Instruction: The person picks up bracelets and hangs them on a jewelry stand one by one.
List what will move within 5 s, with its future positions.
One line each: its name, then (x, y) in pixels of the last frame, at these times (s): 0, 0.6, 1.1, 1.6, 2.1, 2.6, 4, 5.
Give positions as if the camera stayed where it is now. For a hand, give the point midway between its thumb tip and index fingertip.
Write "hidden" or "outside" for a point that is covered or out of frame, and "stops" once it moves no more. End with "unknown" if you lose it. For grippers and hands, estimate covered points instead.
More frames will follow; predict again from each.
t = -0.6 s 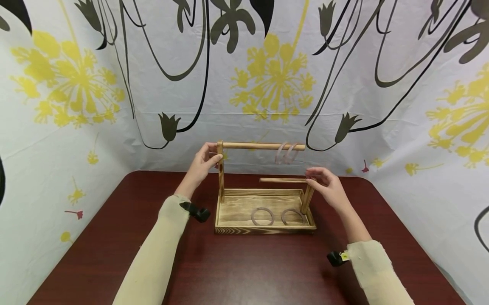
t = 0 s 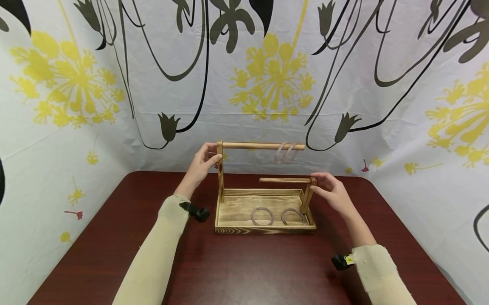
left hand: (225, 151) (225, 151) (225, 151) (225, 151) (225, 150) (223, 153) (227, 171) (240, 179)

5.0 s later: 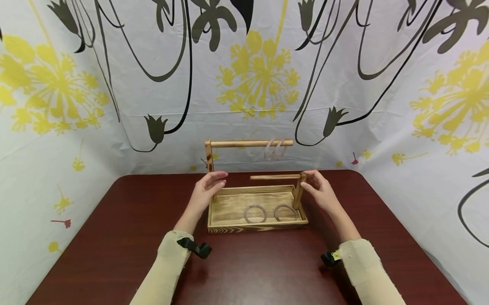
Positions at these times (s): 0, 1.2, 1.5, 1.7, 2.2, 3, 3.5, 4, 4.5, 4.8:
translucent pale pink bangle: (255, 214) (255, 214) (255, 214) (255, 214) (255, 214) (255, 214) (249, 206) (243, 191) (241, 186) (242, 186)
left hand: (229, 178) (251, 195) (254, 200) (255, 201) (257, 208) (261, 214) (255, 203) (245, 190) stops

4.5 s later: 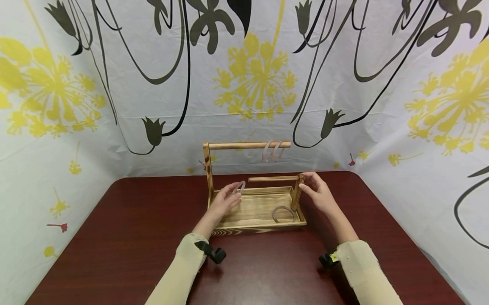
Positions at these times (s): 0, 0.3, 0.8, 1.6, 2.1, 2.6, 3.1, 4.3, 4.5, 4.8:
translucent pale pink bangle: (239, 188) (240, 187) (240, 184) (252, 180) (256, 180) (262, 181) (264, 183) stops
left hand: (243, 189) (244, 189) (246, 184) (256, 179) (261, 180) (266, 180) (268, 182) (269, 192) (270, 193) (271, 196)

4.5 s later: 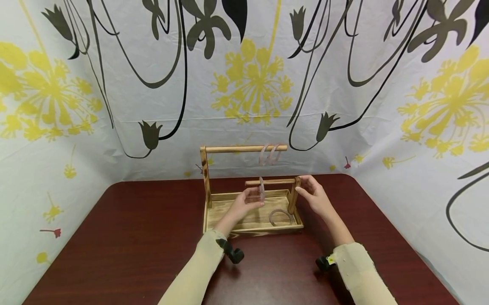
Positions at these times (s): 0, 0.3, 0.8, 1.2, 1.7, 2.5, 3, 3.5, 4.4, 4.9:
translucent pale pink bangle: (280, 218) (280, 218) (280, 218) (280, 218) (280, 218) (278, 217) (265, 214) (252, 207) (238, 195) (236, 188)
left hand: (266, 195) (267, 198) (271, 206) (276, 211) (283, 216) (283, 215) (272, 212) (258, 205) (240, 194) (237, 188)

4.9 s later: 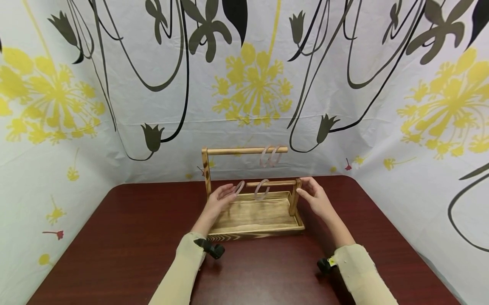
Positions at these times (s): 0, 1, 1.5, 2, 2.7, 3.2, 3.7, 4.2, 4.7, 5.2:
translucent pale pink bangle: (238, 190) (242, 187) (247, 187) (250, 187) (251, 188) stops
left hand: (238, 190) (243, 187) (247, 188) (249, 189) (252, 190) (252, 190) (252, 191) (251, 192) (250, 192) (246, 190)

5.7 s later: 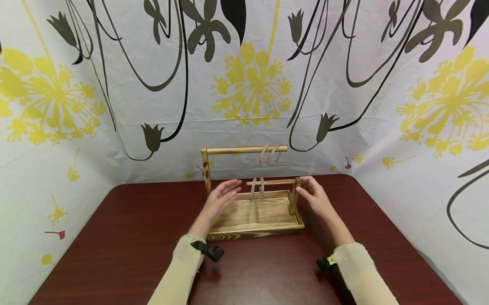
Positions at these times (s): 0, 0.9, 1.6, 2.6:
left hand: (241, 186) (228, 180) (212, 171) (188, 167)

